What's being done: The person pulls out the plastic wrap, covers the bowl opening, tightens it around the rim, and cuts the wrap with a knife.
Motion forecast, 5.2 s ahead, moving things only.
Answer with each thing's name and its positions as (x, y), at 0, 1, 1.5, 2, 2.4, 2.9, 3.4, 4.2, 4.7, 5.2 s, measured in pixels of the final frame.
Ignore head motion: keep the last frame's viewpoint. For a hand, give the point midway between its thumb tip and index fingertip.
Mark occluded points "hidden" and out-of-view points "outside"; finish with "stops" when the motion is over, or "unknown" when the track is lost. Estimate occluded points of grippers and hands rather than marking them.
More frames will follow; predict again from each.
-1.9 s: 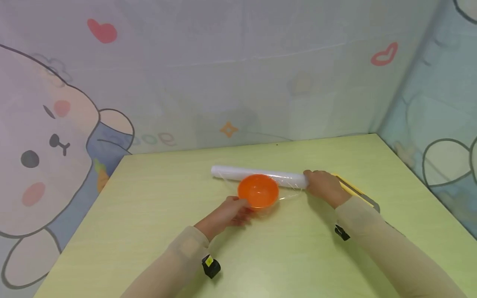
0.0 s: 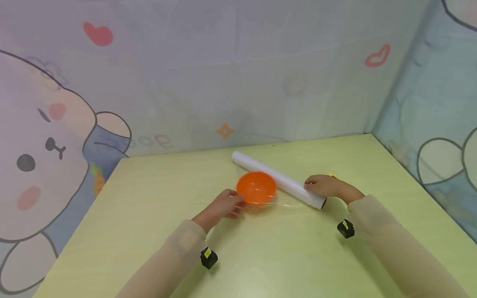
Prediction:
white plastic wrap roll: (277, 179) (277, 180) (278, 180) (282, 180) (286, 183) (284, 186) (284, 186) (295, 187) (300, 187) hidden
left hand: (240, 193) (243, 194) (240, 194) (239, 191) (237, 190) (235, 189) (235, 187) (236, 183) (238, 181) unknown
right hand: (299, 182) (298, 186) (301, 192) (304, 198) (302, 199) (287, 185) (284, 186) (292, 186) (298, 186) unknown

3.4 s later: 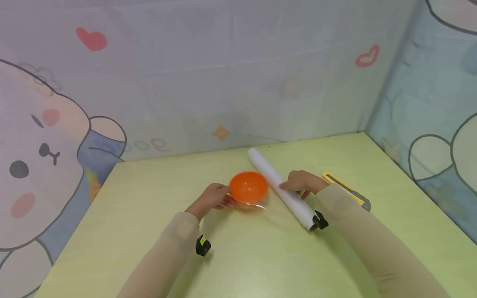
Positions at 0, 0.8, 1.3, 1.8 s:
white plastic wrap roll: (280, 185) (291, 186) (296, 186) hidden
right hand: (281, 185) (289, 185) (294, 186) unknown

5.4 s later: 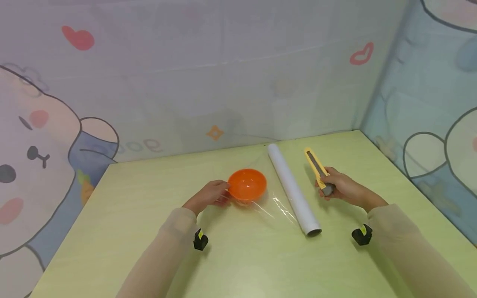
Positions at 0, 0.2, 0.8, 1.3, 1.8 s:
yellow utility knife: (318, 171) (312, 170) (311, 166) (300, 164) (297, 167)
right hand: (312, 172) (308, 173) (307, 170) (297, 169) (295, 171)

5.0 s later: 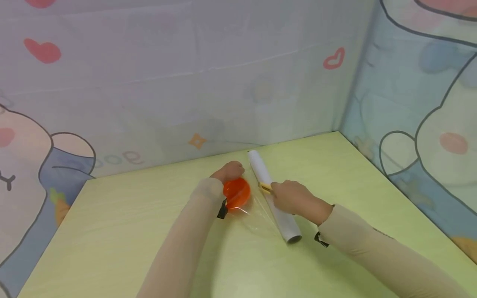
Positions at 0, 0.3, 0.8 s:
yellow utility knife: hidden (280, 203) (305, 231)

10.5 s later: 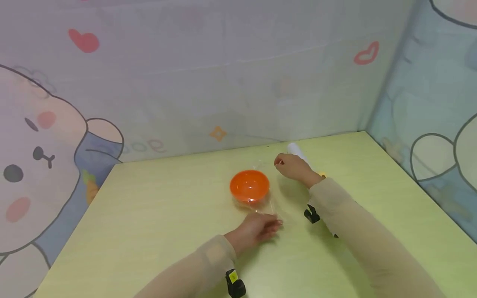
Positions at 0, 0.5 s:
right hand: (272, 163) (255, 159)

